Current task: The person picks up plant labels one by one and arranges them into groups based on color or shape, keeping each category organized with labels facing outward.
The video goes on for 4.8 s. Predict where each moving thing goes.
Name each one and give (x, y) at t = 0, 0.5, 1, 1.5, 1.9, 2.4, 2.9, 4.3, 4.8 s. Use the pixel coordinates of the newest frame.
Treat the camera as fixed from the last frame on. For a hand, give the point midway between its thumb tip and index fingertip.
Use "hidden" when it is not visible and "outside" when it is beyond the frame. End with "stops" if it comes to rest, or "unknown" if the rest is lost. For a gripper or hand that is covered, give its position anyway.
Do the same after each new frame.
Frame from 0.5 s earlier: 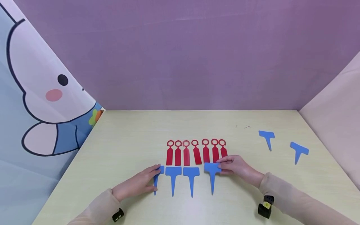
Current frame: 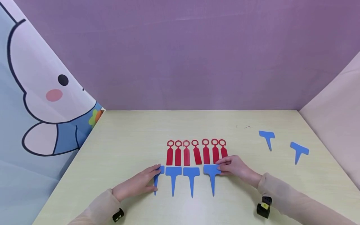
right hand: (216, 166) (214, 167) (212, 168) (212, 169) (213, 168) (220, 163) (231, 152) (257, 133) (262, 130)

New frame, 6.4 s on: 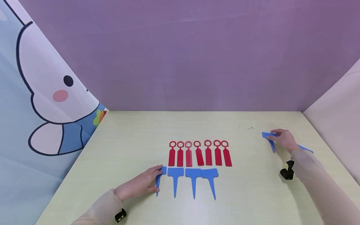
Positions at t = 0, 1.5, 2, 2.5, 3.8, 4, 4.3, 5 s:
blue T-shaped plant label: (271, 139) (271, 139) (271, 140) (271, 139) (261, 143) (258, 143) (253, 145) (242, 152)
right hand: (268, 134) (267, 135) (268, 135) (270, 134) (263, 136) (260, 136) (255, 138) (244, 146)

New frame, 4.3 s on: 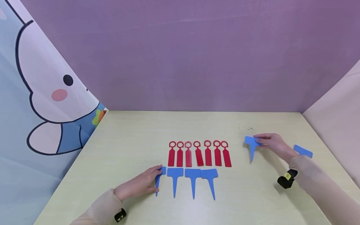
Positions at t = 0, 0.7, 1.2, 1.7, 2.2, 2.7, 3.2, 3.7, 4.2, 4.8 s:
blue T-shaped plant label: (253, 146) (242, 153) (238, 158) (234, 164) (231, 169) (230, 174) (229, 176) stops
right hand: (255, 139) (244, 146) (239, 151) (234, 157) (232, 161) (229, 166) (229, 169) (229, 170) stops

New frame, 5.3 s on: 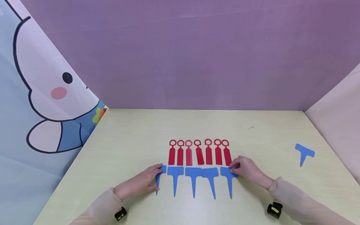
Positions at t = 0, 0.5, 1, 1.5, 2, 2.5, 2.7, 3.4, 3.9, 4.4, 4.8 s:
right hand: (228, 171) (229, 168) (234, 165) (241, 160) (253, 153) (268, 148) (272, 147) (288, 146) (298, 145) (303, 147) (303, 148)

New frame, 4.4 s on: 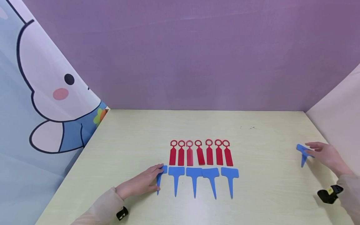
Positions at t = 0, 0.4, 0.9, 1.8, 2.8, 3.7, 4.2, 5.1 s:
blue T-shaped plant label: (305, 153) (305, 153) (305, 153) (305, 154) (305, 154) (299, 152) (289, 152) (272, 155)
right hand: (305, 147) (305, 148) (304, 150) (303, 151) (302, 149) (294, 146) (285, 146) (269, 150)

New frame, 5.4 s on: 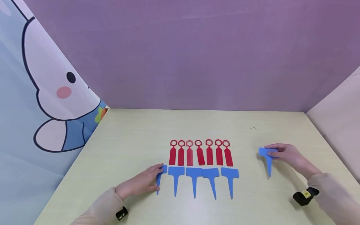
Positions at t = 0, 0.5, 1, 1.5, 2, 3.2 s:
blue T-shaped plant label: (269, 157) (263, 160) (258, 166) (255, 172) (254, 175) (253, 177)
right hand: (266, 151) (260, 154) (255, 159) (252, 164) (250, 168) (250, 172)

